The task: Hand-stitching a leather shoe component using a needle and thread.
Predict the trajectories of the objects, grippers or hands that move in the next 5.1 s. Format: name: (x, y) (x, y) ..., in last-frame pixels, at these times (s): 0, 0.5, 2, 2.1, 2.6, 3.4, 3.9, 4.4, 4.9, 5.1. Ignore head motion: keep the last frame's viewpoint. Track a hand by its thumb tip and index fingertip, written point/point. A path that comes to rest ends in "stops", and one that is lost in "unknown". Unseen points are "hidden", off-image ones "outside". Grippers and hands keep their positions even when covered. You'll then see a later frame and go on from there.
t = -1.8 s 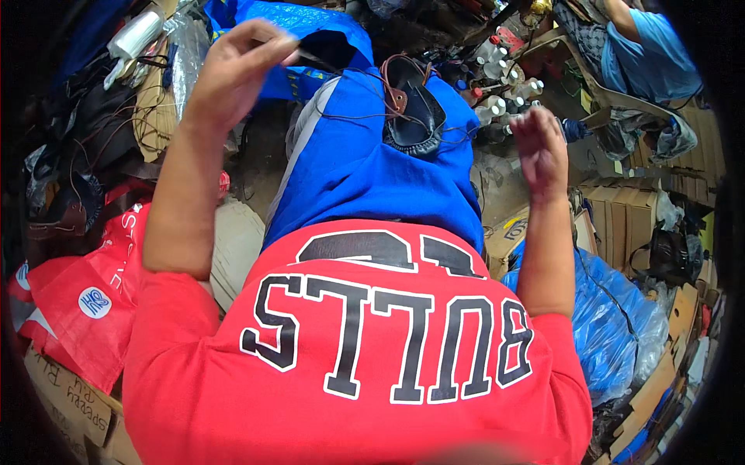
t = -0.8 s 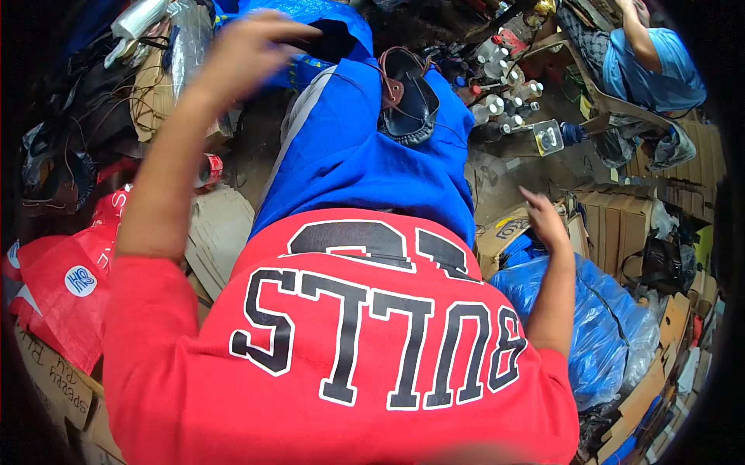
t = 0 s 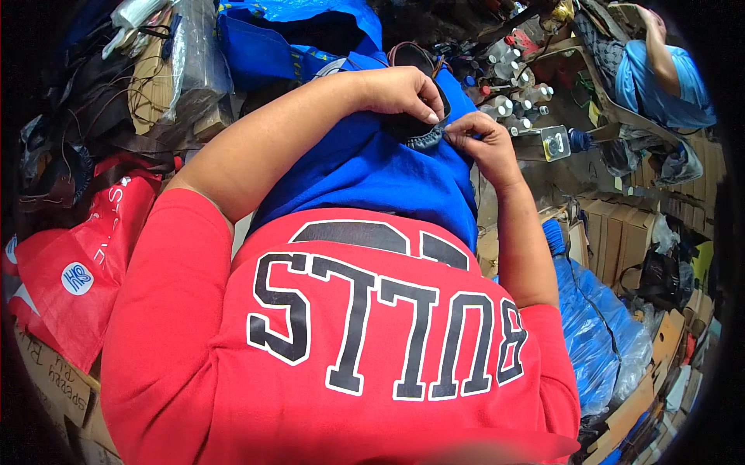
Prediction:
black and brown leather shoe upper: (416, 99) (416, 97) (411, 95) (411, 95) (411, 95) (411, 95) (397, 72) (413, 85) stops
dark stitching thread: hidden hidden (460, 145) (461, 143) (427, 173) (379, 67) (344, 106) (360, 104) (335, 78) (335, 76)
left hand: (433, 125)/(437, 123) (424, 130)/(440, 131) (337, 11)/(325, 41) (328, 13)/(315, 41) (325, 6)/(315, 32) (391, 47)/(371, 33) (358, 42)/(346, 38) (370, 57)/(367, 46) (414, 152)/(407, 135) (429, 116)/(427, 105)
right hand: (450, 140)/(448, 132) (458, 147)/(447, 140) (517, 198)/(525, 209) (521, 197)/(530, 210) (468, 211)/(490, 215) (458, 117)/(455, 84) (424, 118)/(439, 106) (427, 131)/(444, 142) (430, 126)/(449, 132) (438, 129)/(455, 127)

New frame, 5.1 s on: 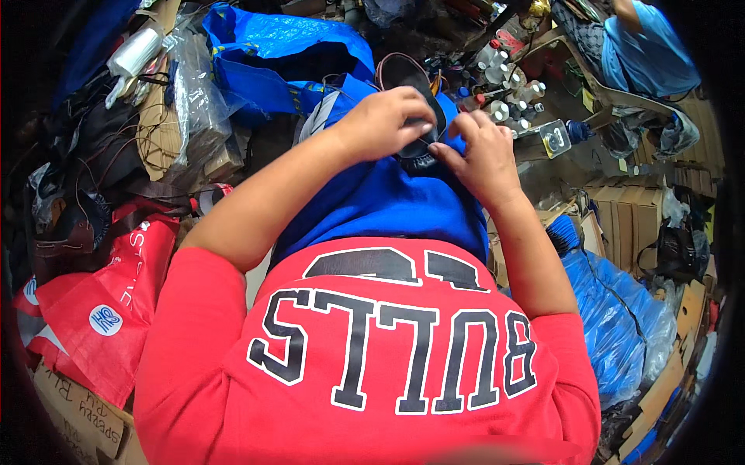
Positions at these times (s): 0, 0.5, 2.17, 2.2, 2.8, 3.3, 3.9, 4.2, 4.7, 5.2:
metal sewing needle: hidden (451, 166) (440, 144) (440, 143) (440, 144) (429, 145) (423, 143) (424, 144) (427, 147) hidden
dark stitching thread: (334, 109) (332, 103) hidden hidden hidden (410, 135) (453, 163) (453, 163) (331, 113) (333, 118)
left hand: (429, 136)/(425, 126) (443, 142)/(440, 129) (430, 138)/(440, 138) (430, 139)/(440, 138) (423, 143)/(440, 138) (385, 128)/(407, 124) (402, 143)/(413, 142) (404, 143)/(416, 141) (412, 147)/(421, 143) (423, 150)/(419, 140)
right hand: (438, 148)/(455, 142) (463, 179)/(480, 189) (460, 153)/(449, 145) (459, 154)/(449, 145) (452, 152)/(445, 145) (455, 165)/(442, 150) (466, 155)/(444, 146) (464, 155)/(444, 147) (459, 163)/(443, 148) (444, 153)/(439, 142)

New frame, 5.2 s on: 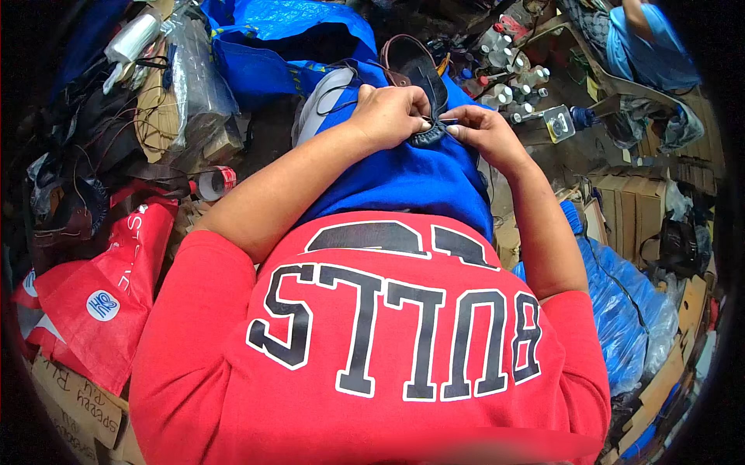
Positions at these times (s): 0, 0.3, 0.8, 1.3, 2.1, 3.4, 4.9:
dark stitching thread: (334, 95) (339, 88) (484, 155) (433, 95) (433, 89) hidden hidden
left hand: (426, 128)/(422, 118) (414, 126)/(415, 122) (414, 123)/(417, 122) (413, 126)/(417, 126) (452, 160)/(449, 164) (434, 123)/(435, 115) (416, 114)/(424, 92)
right hand: (447, 131)/(442, 120) (445, 132)/(448, 131) (486, 135)/(488, 136) (461, 128)/(459, 124) (484, 88)/(474, 99) (456, 129)/(453, 121) (457, 133)/(452, 130)

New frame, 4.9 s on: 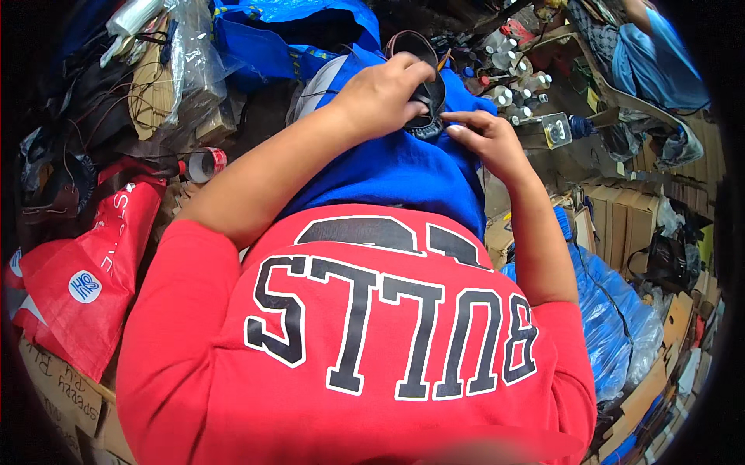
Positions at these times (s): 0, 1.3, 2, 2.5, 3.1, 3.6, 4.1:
left hand: (417, 107)/(427, 85) (376, 27)/(352, 34) (393, 47)/(389, 25) (440, 111)/(441, 100) (446, 118)/(440, 106) (444, 114)/(434, 103) (441, 111)/(439, 105)
right hand: (456, 130)/(451, 126) (493, 114)/(502, 78) (429, 122)/(451, 124) (445, 126)/(457, 129) (461, 149)/(484, 165) (457, 143)/(477, 152) (490, 147)/(485, 140)

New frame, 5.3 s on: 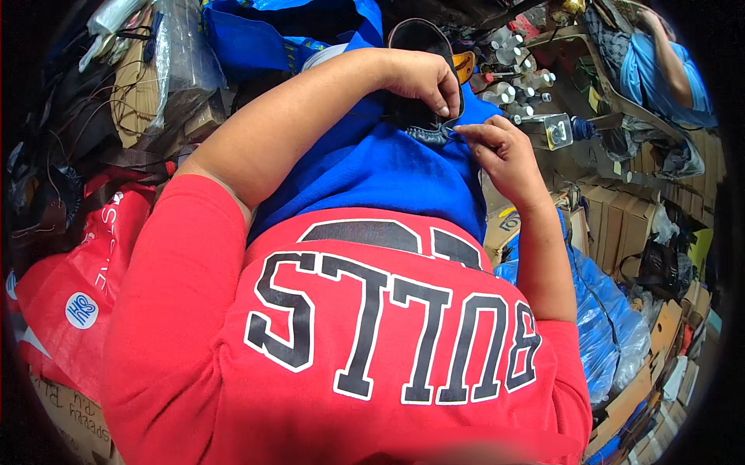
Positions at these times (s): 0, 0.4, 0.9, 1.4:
left hand: (442, 118)/(452, 117) (442, 118)/(451, 116) (436, 125)/(450, 120) (428, 88)/(447, 75)
right hand: (474, 146)/(461, 131) (478, 145)/(464, 132) (467, 144)/(456, 130) (457, 140)/(453, 126)

